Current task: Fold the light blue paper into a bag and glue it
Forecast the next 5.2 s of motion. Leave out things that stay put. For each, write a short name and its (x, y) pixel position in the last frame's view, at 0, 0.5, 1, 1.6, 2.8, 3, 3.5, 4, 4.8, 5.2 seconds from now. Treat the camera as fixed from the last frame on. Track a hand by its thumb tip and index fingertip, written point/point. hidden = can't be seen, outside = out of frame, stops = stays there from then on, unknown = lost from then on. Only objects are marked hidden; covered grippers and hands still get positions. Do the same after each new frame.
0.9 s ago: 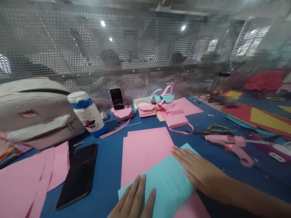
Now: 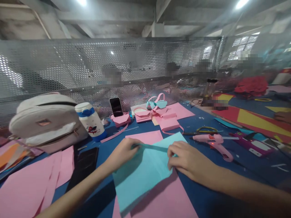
light blue paper sheet: (145, 170) (149, 154) (152, 156) (149, 161) (156, 178) (158, 183) (156, 181) (154, 179) (161, 188) (148, 183)
left hand: (141, 147)/(145, 150) (134, 155)/(136, 153) (140, 154)/(139, 153) (136, 158)/(131, 164) (131, 167)/(140, 166) (140, 171)/(140, 165) (141, 165)/(144, 166) (134, 153)/(130, 166) (136, 162)/(139, 172) (130, 153)/(128, 166)
right hand: (173, 162)/(170, 170) (170, 141)/(168, 133) (166, 147)/(168, 124) (165, 153)/(161, 140) (168, 161)/(162, 152) (168, 165)/(161, 155) (166, 157)/(161, 156) (167, 155)/(163, 156) (144, 163)/(142, 166) (161, 158)/(161, 163)

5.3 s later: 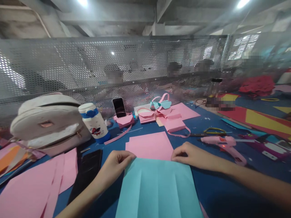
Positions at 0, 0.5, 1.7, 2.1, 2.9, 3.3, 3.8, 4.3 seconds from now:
light blue paper sheet: (158, 188) (160, 187) (163, 193) (160, 197) (169, 194) (176, 193) (160, 174) (151, 165)
left hand: (137, 155)/(133, 169) (136, 157)/(136, 167) (149, 173)/(139, 187) (147, 173)/(140, 188) (148, 176)/(145, 190) (136, 180)/(126, 199) (128, 160)/(133, 162) (139, 156)/(146, 157)
right hand: (172, 160)/(172, 166) (170, 164)/(169, 167) (161, 157)/(161, 160) (148, 171)/(147, 172) (167, 161)/(167, 165) (178, 157)/(182, 161) (183, 147)/(189, 150) (177, 162)/(168, 147)

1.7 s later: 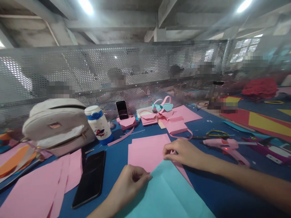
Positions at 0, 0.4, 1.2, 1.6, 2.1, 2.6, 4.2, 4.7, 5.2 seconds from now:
light blue paper sheet: (166, 194) (163, 198) (172, 195) (179, 194) (163, 175) (154, 166) (153, 154) (158, 154) (167, 168)
left hand: (152, 174)/(143, 187) (150, 173)/(144, 188) (151, 176)/(149, 191) (140, 180)/(130, 198) (132, 160)/(136, 163) (142, 156)/(149, 157) (162, 162)/(162, 171) (162, 171)/(161, 165) (135, 145)/(129, 153)
right hand: (163, 158)/(164, 161) (151, 172)/(150, 173) (169, 162)/(170, 166) (180, 158)/(184, 162) (185, 148)/(192, 152) (179, 163)/(171, 148) (177, 192)/(164, 140) (183, 155)/(171, 137) (214, 165)/(205, 167)

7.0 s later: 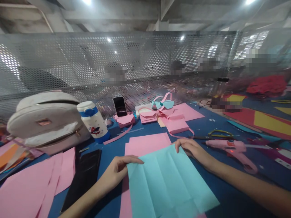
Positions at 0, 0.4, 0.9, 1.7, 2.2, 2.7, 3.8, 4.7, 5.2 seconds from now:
light blue paper sheet: (166, 180) (169, 194) outside (167, 217) outside (190, 191) (178, 198) (144, 202) (141, 180)
left hand: (134, 169)/(143, 165) (145, 176)/(148, 166) (154, 189)/(134, 200) (154, 188)/(133, 200) (156, 187)/(137, 200) (147, 176)/(149, 192) (139, 165)/(130, 183) (127, 153)/(123, 160) (121, 147)/(118, 155)
right hand: (178, 145)/(178, 153) (169, 158)/(167, 149) (150, 180)/(150, 179) (165, 162)/(167, 164) (161, 174)/(160, 178) (183, 146)/(185, 149) (170, 155)/(169, 157) (171, 172)/(173, 172) (179, 160)/(173, 152)

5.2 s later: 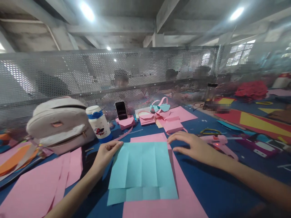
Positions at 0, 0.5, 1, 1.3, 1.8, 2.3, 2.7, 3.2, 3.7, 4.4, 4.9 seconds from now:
light blue paper sheet: (142, 168) (142, 172) (155, 168) (154, 161) (159, 181) (165, 191) (165, 188) (162, 190) (152, 179) (149, 163) (155, 167)
left hand: (126, 141)/(122, 149) (129, 144)/(132, 146) (135, 150)/(136, 139) (136, 162)/(136, 156) unknown
right hand: (172, 149)/(168, 144) (165, 199)/(144, 166) (157, 148)/(148, 145) (165, 131)/(161, 133) (173, 150)/(161, 129) (156, 185)/(149, 165) (173, 179)/(169, 152) (170, 158)/(167, 155) (149, 138)/(143, 130) (160, 151)/(157, 145) (161, 148)/(159, 143)

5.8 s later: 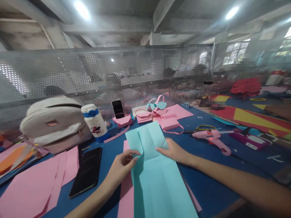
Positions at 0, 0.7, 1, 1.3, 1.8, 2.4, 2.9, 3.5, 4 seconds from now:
light blue paper sheet: (155, 167) (153, 169) (153, 168) (152, 177) (165, 179) (167, 178) (171, 180) (174, 180) (174, 180)
left hand: (140, 157)/(140, 156) (137, 157)/(139, 152) (137, 156)/(140, 151) (142, 164)/(145, 158) (148, 155)/(146, 141) (151, 168)/(153, 166) (151, 173)/(156, 163) (152, 174)/(149, 150) (150, 170)/(145, 148)
right hand: (155, 148)/(152, 143) (154, 152)/(152, 147) (154, 150)/(151, 137) (149, 156)/(146, 145) (151, 165)/(149, 165) (153, 159)/(153, 162) (154, 160)/(152, 163) (152, 160)/(152, 161) (151, 161)/(151, 162)

